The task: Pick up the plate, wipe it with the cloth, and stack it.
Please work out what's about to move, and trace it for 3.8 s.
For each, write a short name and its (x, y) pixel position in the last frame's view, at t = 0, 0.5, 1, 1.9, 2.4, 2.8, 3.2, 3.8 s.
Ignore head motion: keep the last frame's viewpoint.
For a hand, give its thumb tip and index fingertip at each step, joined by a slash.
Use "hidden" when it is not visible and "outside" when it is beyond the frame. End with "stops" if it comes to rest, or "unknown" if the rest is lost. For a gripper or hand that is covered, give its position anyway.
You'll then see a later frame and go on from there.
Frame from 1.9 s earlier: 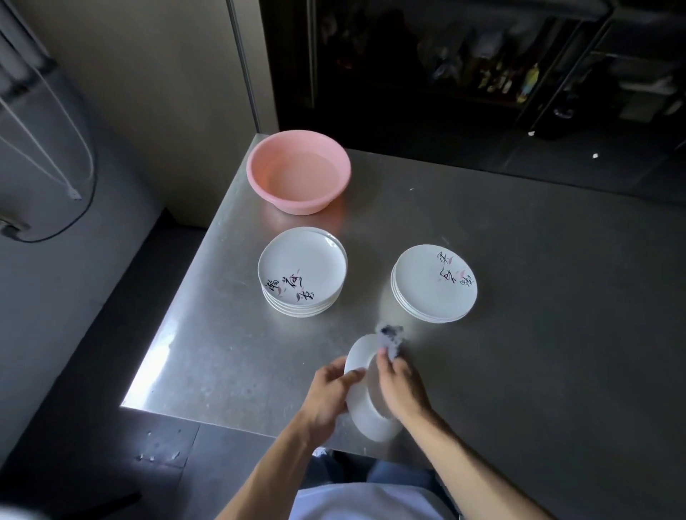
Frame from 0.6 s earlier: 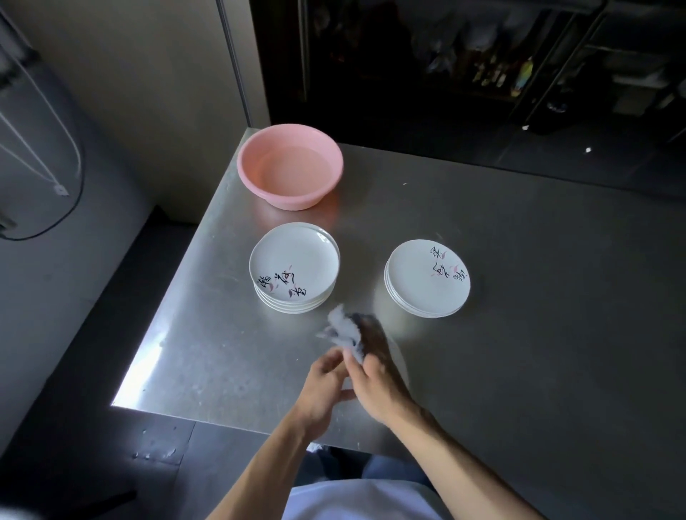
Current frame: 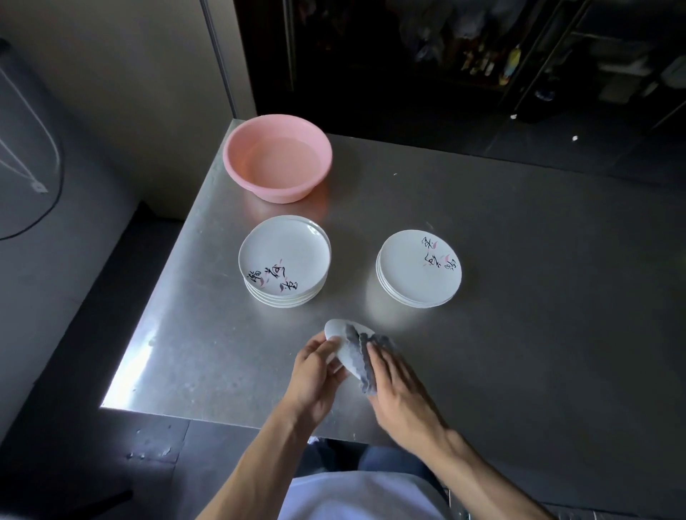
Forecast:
grey cloth: (364, 354) (421, 333) (360, 344) (428, 360) (418, 355) (423, 345) (405, 332) (344, 256)
white plate with calligraphy: (361, 352) (370, 353) (376, 360) (389, 282) (419, 263) stops
left hand: (341, 339)/(351, 335) (321, 347)/(339, 352) (332, 345)/(350, 350) (340, 270)/(360, 270) (382, 246)/(387, 253) (382, 250)/(385, 262) (376, 266)/(380, 272) (248, 262)/(252, 262)
right hand: (372, 386)/(374, 346) (413, 325)/(401, 331) (346, 369)/(343, 339) (434, 357)/(426, 338) (426, 353)/(418, 354) (429, 345)/(422, 343) (411, 332)/(406, 332) (342, 243)/(334, 250)

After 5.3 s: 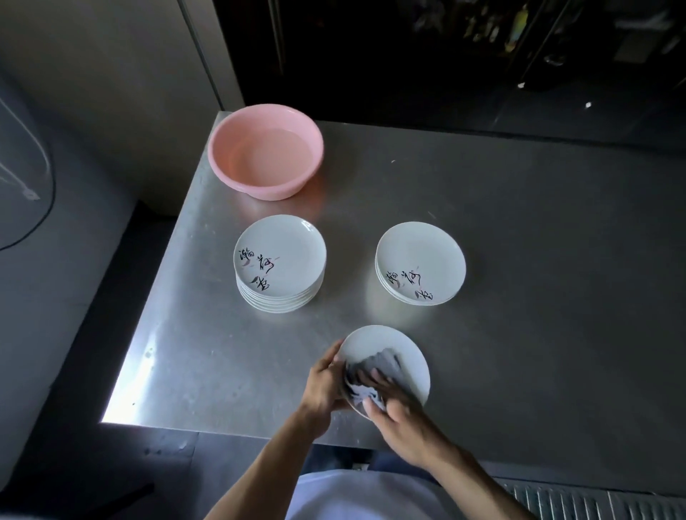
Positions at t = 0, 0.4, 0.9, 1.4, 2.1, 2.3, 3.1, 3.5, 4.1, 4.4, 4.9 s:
grey cloth: (374, 375) (380, 340) (396, 341) (355, 345) (361, 345) (378, 344) (391, 339) (379, 339) (353, 332) (384, 339) (348, 337)
white plate with calligraphy: (384, 371) (387, 369) (388, 372) (383, 372) (382, 381) (378, 381) (378, 374) (364, 368) (365, 368) (373, 370) (361, 368)
left hand: (340, 358)/(356, 343) (346, 348)/(360, 335) (347, 357)/(355, 341) (352, 363)/(365, 353) (354, 382)/(365, 364) (351, 384)/(360, 356) (347, 388)/(358, 366) (340, 382)/(339, 361) (342, 366)/(334, 370) (346, 380)/(357, 355) (340, 363)/(337, 362)
right hand: (365, 398)/(358, 368) (366, 351)/(378, 329) (386, 340)/(389, 338) (354, 363)/(352, 338) (357, 355)/(352, 334) (368, 355)/(377, 338) (375, 344)/(389, 331) (367, 348)/(374, 339) (355, 345)/(343, 340) (367, 342)/(372, 330) (343, 353)/(333, 339)

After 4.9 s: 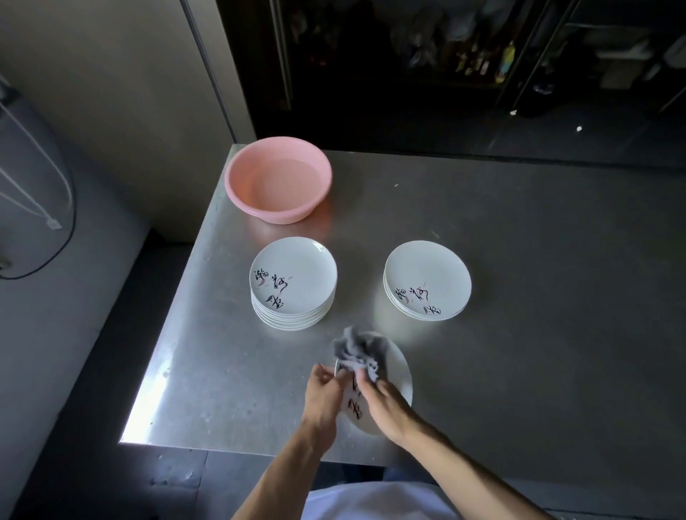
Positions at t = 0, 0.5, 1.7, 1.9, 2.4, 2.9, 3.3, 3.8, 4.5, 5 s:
grey cloth: (361, 352) (354, 364) (351, 359) (387, 351) (374, 331) (422, 330) (382, 352) (377, 352) (353, 349) (380, 333)
white plate with calligraphy: (374, 383) (385, 394) (379, 378) (378, 378) (391, 364) (380, 372) (378, 383) stops
left hand: (353, 377)/(350, 376) (358, 395)/(367, 386) (358, 386)/(348, 382) (352, 386)/(351, 365) (348, 344)/(371, 337) (335, 356)/(351, 363) (349, 364)/(354, 373) (348, 361)/(362, 355) (355, 376)/(365, 362) (360, 371)/(365, 360)
right hand: (357, 367)/(346, 354) (357, 375)/(355, 353) (353, 378)/(353, 345) (377, 365)/(387, 342) (362, 352)/(368, 321) (410, 331)/(402, 338) (373, 365)/(382, 339) (371, 365)/(377, 338) (351, 375)/(341, 350) (384, 346)/(382, 326)

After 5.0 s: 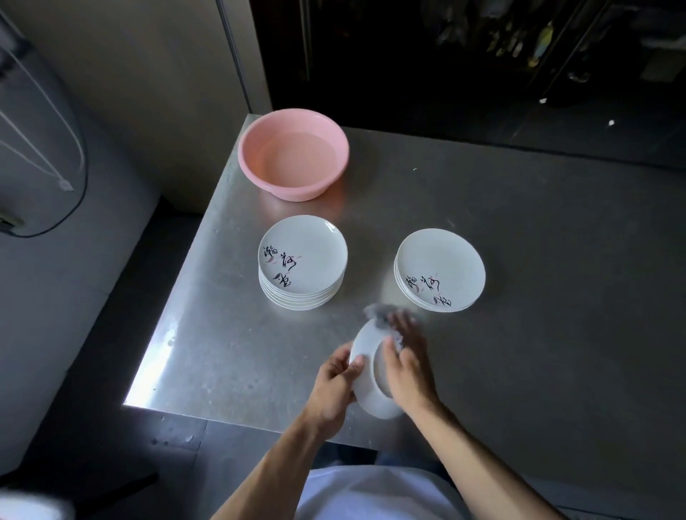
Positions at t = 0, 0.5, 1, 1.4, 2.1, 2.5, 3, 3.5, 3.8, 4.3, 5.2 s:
grey cloth: (388, 321) (392, 320) (401, 321) (397, 326) (374, 326) (375, 326) (383, 324) (368, 348) (366, 351) (424, 319) (395, 339)
white plate with calligraphy: (385, 368) (382, 365) (378, 353) (378, 371) (377, 373) (378, 371) (373, 370) (380, 351) (382, 351) (381, 353) (382, 364)
left hand: (364, 357)/(370, 346) (355, 356)/(361, 347) (357, 356)/(356, 345) (357, 355)/(365, 351) (360, 355)/(366, 349) (367, 358)/(369, 353) (354, 349)/(360, 348) (352, 348)/(371, 336) (355, 350)/(374, 339) (338, 342)/(354, 344) (343, 338)/(365, 345)
right hand: (391, 334)/(390, 314) (392, 324)/(383, 310) (396, 321)/(391, 315) (390, 328)/(384, 311) (377, 343)/(373, 319) (376, 340)/(373, 317) (383, 339)/(387, 315) (367, 384)/(358, 340) (370, 389)/(361, 339) (420, 322)/(418, 310) (378, 348)/(386, 329)

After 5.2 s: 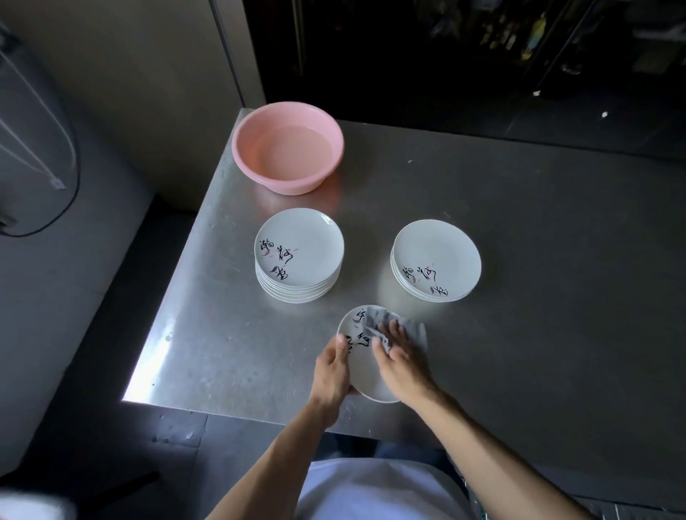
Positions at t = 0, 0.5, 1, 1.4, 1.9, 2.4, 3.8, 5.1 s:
grey cloth: (392, 329) (403, 329) (406, 353) (410, 345) (417, 323) (368, 246) (374, 255) (357, 334)
white plate with calligraphy: (379, 354) (369, 334) (433, 263) (448, 254) (437, 259) stops
white plate with calligraphy: (299, 248) (299, 248) (299, 248) (299, 248) (299, 248) (299, 248) (327, 281) (384, 363)
left hand: (341, 329)/(363, 336) (324, 312)/(348, 320) (399, 240)/(407, 248) (408, 230)/(412, 252) (395, 244)/(390, 250) (255, 255)/(241, 242) (280, 270)/(288, 253) (347, 349)/(361, 336)
right hand: (376, 339)/(384, 320) (408, 344)/(403, 320) (411, 339)/(410, 363) (411, 323)/(402, 341) (421, 302)/(406, 304) (368, 231)/(362, 234) (381, 255)/(366, 245) (354, 346)/(363, 323)

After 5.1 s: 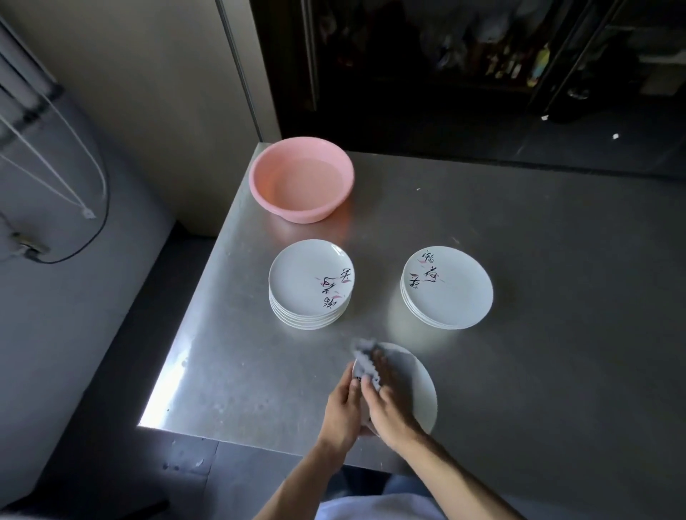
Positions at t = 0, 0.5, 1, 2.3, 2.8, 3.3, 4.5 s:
grey cloth: (368, 362) (359, 372) (395, 363) (397, 373) (359, 370) (363, 377) (420, 336)
white plate with calligraphy: (394, 392) (397, 396) (395, 391) (393, 402) (385, 397) (385, 394) (406, 370)
left hand: (357, 378)/(372, 365) (378, 393)/(373, 383) (371, 410)/(377, 378) (365, 411)/(377, 386) (367, 400)/(361, 397) (368, 411)/(375, 395) (360, 365)/(367, 366)
right hand: (364, 374)/(373, 351) (362, 377)/(356, 361) (387, 373)/(396, 353) (379, 375)/(389, 358) (362, 385)/(366, 356) (369, 394)/(368, 368) (411, 351)/(412, 350)

